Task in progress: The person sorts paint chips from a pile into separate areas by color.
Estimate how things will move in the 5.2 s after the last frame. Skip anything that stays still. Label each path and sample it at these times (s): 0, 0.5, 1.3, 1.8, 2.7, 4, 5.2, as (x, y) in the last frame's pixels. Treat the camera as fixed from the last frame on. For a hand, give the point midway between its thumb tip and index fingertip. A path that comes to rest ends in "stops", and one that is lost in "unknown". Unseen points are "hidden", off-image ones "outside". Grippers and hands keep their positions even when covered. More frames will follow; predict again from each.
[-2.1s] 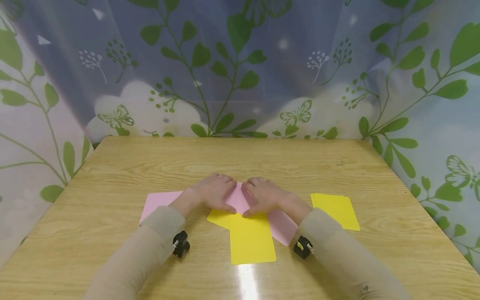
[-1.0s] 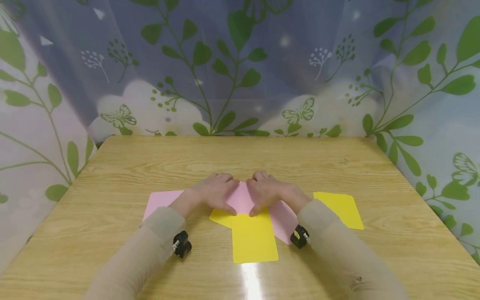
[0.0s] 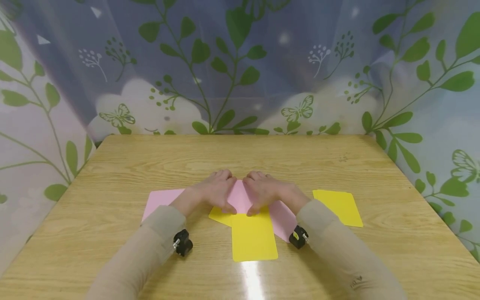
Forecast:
pink square paint chip: (239, 197) (239, 196) (236, 192) (235, 190) (215, 189) (167, 202) (160, 207)
left hand: (237, 194) (238, 194) (236, 190) (236, 187) (215, 188) (170, 199) (164, 205)
right hand: (245, 195) (243, 195) (239, 190) (239, 187) (224, 189) (180, 201) (172, 206)

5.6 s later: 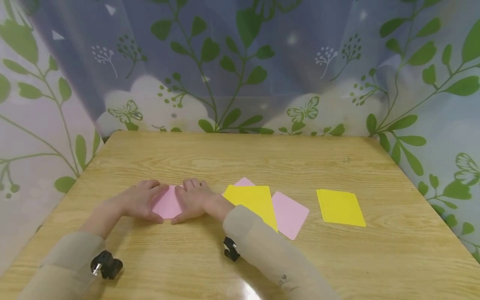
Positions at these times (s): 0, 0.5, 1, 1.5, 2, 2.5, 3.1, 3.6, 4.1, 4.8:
yellow square paint chip: (265, 222) (265, 222) (265, 222) (265, 222) (265, 222) (269, 236) (266, 233) (265, 231) stops
left hand: (171, 200) (186, 182) (208, 185) (229, 193) (247, 217) (251, 231) stops
right hand: (178, 201) (195, 186) (230, 181) (256, 185) (264, 218) (265, 230) stops

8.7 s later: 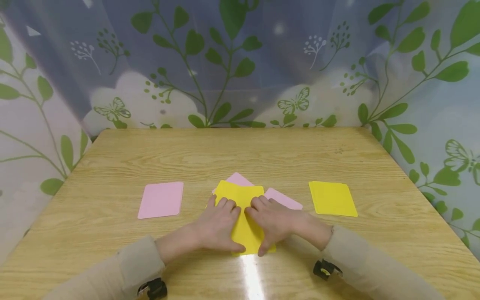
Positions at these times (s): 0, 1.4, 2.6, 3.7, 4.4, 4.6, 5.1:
yellow square paint chip: (251, 232) (251, 233) (249, 219) (287, 197) (325, 198) (330, 196) (333, 197)
left hand: (241, 225) (244, 230) (247, 216) (285, 195) (316, 198) (321, 196) (323, 196)
right hand: (253, 229) (252, 231) (253, 216) (286, 196) (322, 198) (327, 196) (333, 196)

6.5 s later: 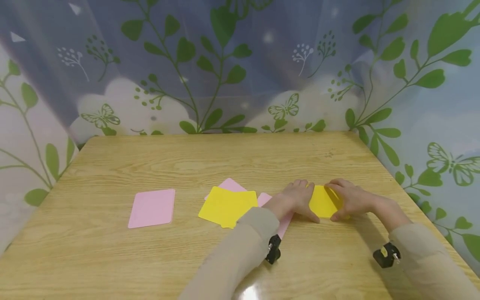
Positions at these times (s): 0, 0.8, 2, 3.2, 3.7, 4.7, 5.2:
yellow square paint chip: (239, 208) (239, 208) (233, 208) (234, 207) (237, 202) (270, 195) (294, 194)
left hand: (312, 199) (262, 185) (228, 205) (230, 207) (234, 201) (264, 194) (286, 194)
right hand: (323, 199) (301, 182) (245, 203) (244, 205) (245, 200) (272, 193) (294, 193)

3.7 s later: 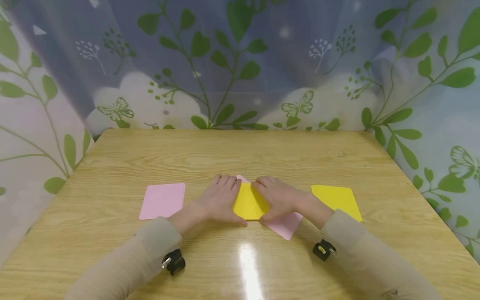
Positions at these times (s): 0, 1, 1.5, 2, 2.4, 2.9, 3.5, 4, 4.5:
yellow square paint chip: (250, 201) (281, 194) (306, 195) (323, 194) (333, 197) (341, 201) stops
left hand: (244, 198) (275, 192) (297, 193) (313, 195) (322, 197) (329, 201) (331, 201) (331, 200) (319, 192)
right hand: (256, 198) (283, 192) (306, 193) (322, 190) (331, 191) (336, 193) (337, 194) (336, 194) (335, 183)

